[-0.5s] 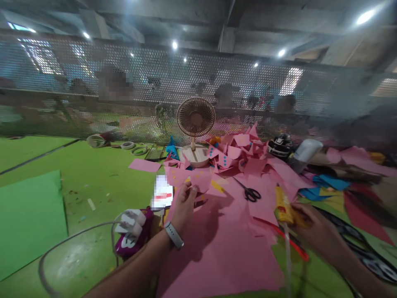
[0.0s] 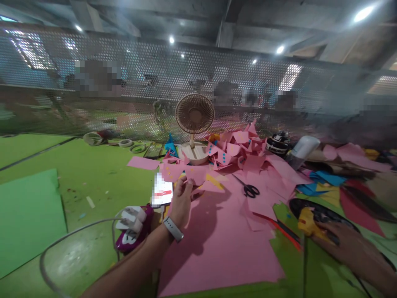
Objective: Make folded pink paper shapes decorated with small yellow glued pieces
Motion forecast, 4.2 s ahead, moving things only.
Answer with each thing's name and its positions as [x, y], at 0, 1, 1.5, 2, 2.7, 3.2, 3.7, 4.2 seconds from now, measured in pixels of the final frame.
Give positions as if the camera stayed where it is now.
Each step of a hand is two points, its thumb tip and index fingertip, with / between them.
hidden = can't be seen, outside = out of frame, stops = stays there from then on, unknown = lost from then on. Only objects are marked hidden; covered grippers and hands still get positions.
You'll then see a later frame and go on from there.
yellow hot glue gun: [310, 224] [299, 219] stops
folded pink paper piece: [195, 178] [192, 177] [193, 178] [193, 178] [195, 179] [199, 184] [201, 186] [204, 186]
left hand: [193, 180]/[195, 179] [191, 180]/[190, 179] [192, 180]/[191, 180] [193, 180]/[192, 180] [194, 181]/[193, 181] [203, 187]/[200, 186] [207, 190]/[200, 187] [206, 190]/[199, 182]
right hand: [315, 234]/[319, 224] [205, 199]/[203, 198] [208, 196]/[208, 198] [211, 192]/[210, 195] [214, 188]/[212, 190] [210, 184]/[209, 187] [211, 185]/[211, 187] [215, 186]/[213, 188]

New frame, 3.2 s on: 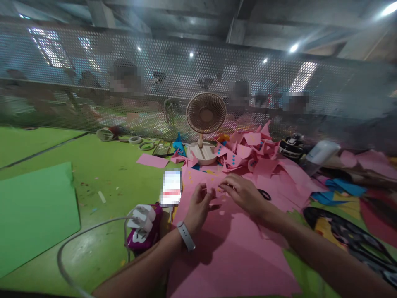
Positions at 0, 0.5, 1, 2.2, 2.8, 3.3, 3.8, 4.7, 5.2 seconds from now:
folded pink paper piece: [211, 185] [213, 188] [215, 188] [215, 186] [216, 186] [215, 189] [213, 191] stops
left hand: [216, 189]/[211, 188] [219, 192]/[211, 189] [219, 192]/[210, 184] [219, 192]/[212, 183] [219, 193]/[212, 183] [216, 191]/[215, 188] [217, 192]/[214, 188] [219, 193]/[220, 190] [218, 191]/[219, 193]
right hand: [222, 186]/[220, 189] [223, 187]/[223, 190] [227, 188]/[224, 190] [225, 192]/[222, 196] [226, 193]/[224, 197] [224, 192]/[223, 197] [221, 187]/[220, 193] [221, 188]/[220, 193] [222, 191]/[222, 198]

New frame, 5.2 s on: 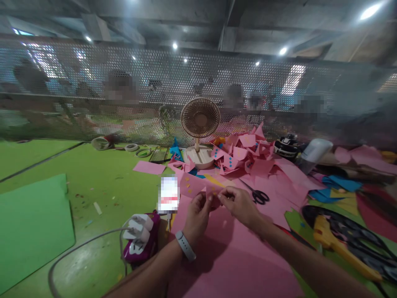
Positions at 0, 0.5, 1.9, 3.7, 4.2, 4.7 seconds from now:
yellow hot glue gun: [328, 236] [328, 236] [328, 236] [329, 235] [321, 219] [312, 199]
folded pink paper piece: [213, 198] [213, 199] [215, 200] [221, 191] [219, 193] [218, 192]
right hand: [220, 196]/[220, 202] [222, 190]/[224, 195] [224, 191]/[223, 195] [349, 257]/[342, 244] unknown

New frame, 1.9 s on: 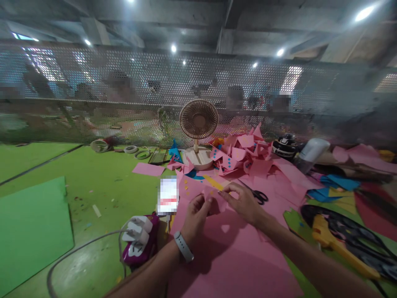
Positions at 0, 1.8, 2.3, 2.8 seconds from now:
yellow hot glue gun: [326, 235] [328, 234] [320, 219] [310, 199]
folded pink paper piece: [214, 201] [220, 192] [218, 194] [216, 193]
right hand: [222, 192]/[222, 196] [348, 256]/[341, 243] unknown

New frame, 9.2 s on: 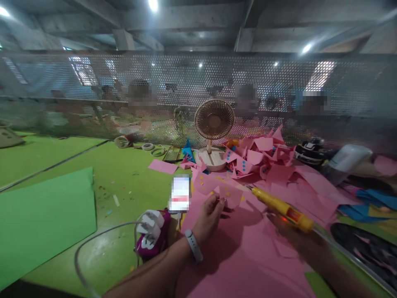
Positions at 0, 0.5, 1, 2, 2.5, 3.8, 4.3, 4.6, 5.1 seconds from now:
folded pink paper piece: [231, 197] [229, 194] [219, 186] [221, 186] [221, 186] [218, 187] [222, 191] stops
left hand: [227, 199]/[226, 205] [225, 198]/[226, 201] [218, 190]/[217, 193] [219, 192]/[220, 195] [219, 192]/[220, 194] [218, 191]/[217, 195] [220, 193]/[219, 198] stops

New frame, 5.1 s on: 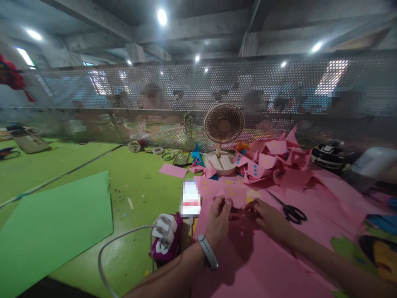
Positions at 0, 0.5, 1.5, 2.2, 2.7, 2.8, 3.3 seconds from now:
folded pink paper piece: [237, 196] [237, 196] [238, 197] [234, 193] [228, 188] stops
left hand: [234, 199]/[233, 205] [234, 199]/[233, 205] [235, 201]/[233, 207] [232, 198]/[231, 201] [227, 193]/[226, 197] stops
right hand: [255, 215]/[246, 212] [254, 214]/[247, 212] [256, 216]/[247, 213] [256, 212]/[249, 211] [243, 196]/[241, 195] [240, 193]/[239, 193] [239, 188]/[238, 193]

